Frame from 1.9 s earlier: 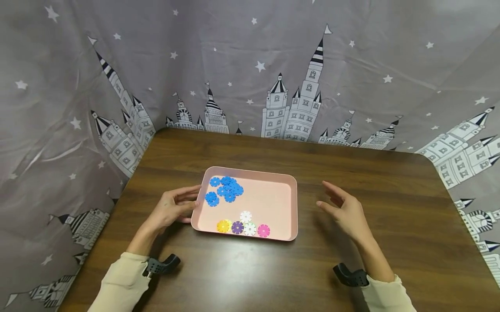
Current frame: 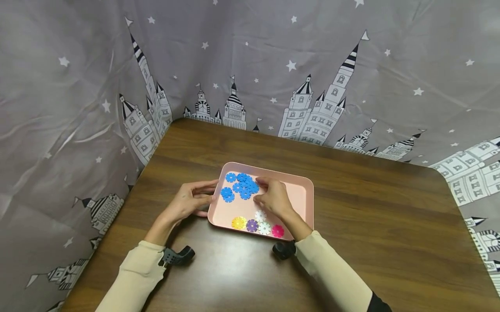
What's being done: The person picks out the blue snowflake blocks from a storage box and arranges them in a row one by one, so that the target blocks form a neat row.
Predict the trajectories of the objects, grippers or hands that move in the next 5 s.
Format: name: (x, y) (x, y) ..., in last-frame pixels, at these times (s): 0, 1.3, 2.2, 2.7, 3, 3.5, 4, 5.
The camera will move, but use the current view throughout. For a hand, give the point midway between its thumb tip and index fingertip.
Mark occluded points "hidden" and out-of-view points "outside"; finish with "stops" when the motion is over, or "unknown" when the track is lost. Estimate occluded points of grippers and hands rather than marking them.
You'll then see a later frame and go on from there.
blue snowflake block: (253, 188) (279, 188) (332, 201) (325, 206) stops
right hand: (247, 189) (269, 186) (322, 198) (315, 202) (314, 203) (314, 201) (302, 189) (252, 189)

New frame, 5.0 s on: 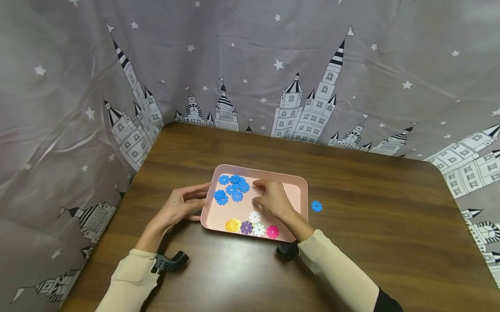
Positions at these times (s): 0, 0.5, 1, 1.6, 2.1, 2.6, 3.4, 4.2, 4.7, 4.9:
blue snowflake block: (245, 186) (245, 186) (244, 187) (254, 187) (295, 187) (331, 201) (332, 207) stops
right hand: (245, 191) (238, 188) (234, 186) (244, 185) (286, 185) (322, 199) (322, 205) (322, 201) (299, 191) (287, 187)

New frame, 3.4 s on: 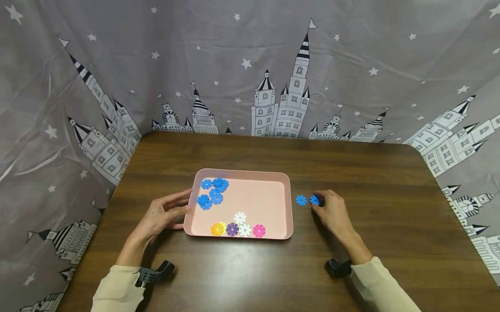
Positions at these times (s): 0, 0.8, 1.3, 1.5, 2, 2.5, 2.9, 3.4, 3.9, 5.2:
blue snowflake block: (216, 198) (216, 198) (216, 198) (216, 198) (216, 198) (216, 198) (216, 198) (215, 199) (213, 198) (254, 196)
right hand: (305, 199) (305, 195) (280, 187) (266, 185) (234, 192) (217, 198) (210, 200) (207, 199) (203, 199) (244, 195)

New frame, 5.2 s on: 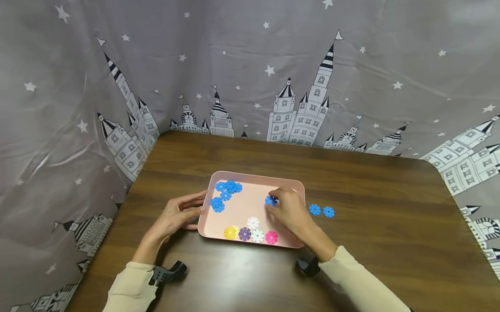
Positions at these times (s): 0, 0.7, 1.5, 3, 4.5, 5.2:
blue snowflake block: (270, 201) (328, 204) (343, 212) stops
right hand: (259, 200) (318, 202) (333, 210) (264, 195) (208, 200) (203, 202)

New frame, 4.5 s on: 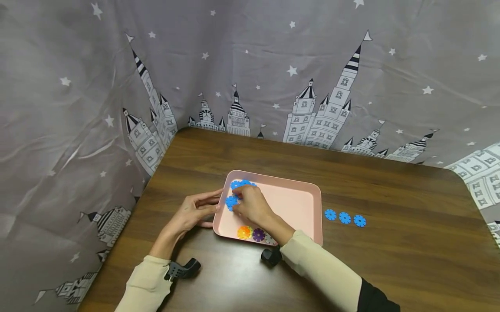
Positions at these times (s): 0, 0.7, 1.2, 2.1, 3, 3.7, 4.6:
blue snowflake block: (231, 202) (230, 201) (232, 200) (294, 201) (373, 216) (377, 221) hidden
right hand: (224, 199) (218, 200) (222, 198) (281, 197) (361, 212) (364, 218) (333, 199)

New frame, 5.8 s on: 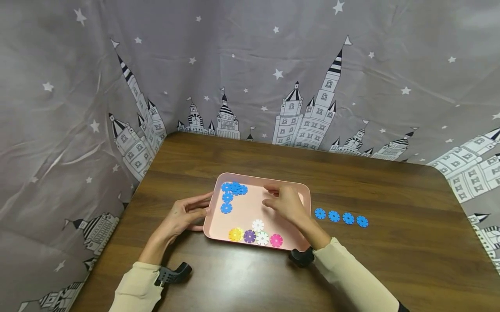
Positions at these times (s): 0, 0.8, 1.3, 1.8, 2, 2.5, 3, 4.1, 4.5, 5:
blue snowflake block: (242, 190) (242, 190) (241, 189) (237, 189) (234, 189) (226, 189) (226, 188) (314, 193) (362, 208) (378, 219)
right hand: (254, 194) (233, 191) (229, 189) (225, 189) (224, 189) (214, 189) (214, 189) (303, 191) (351, 203) (367, 214)

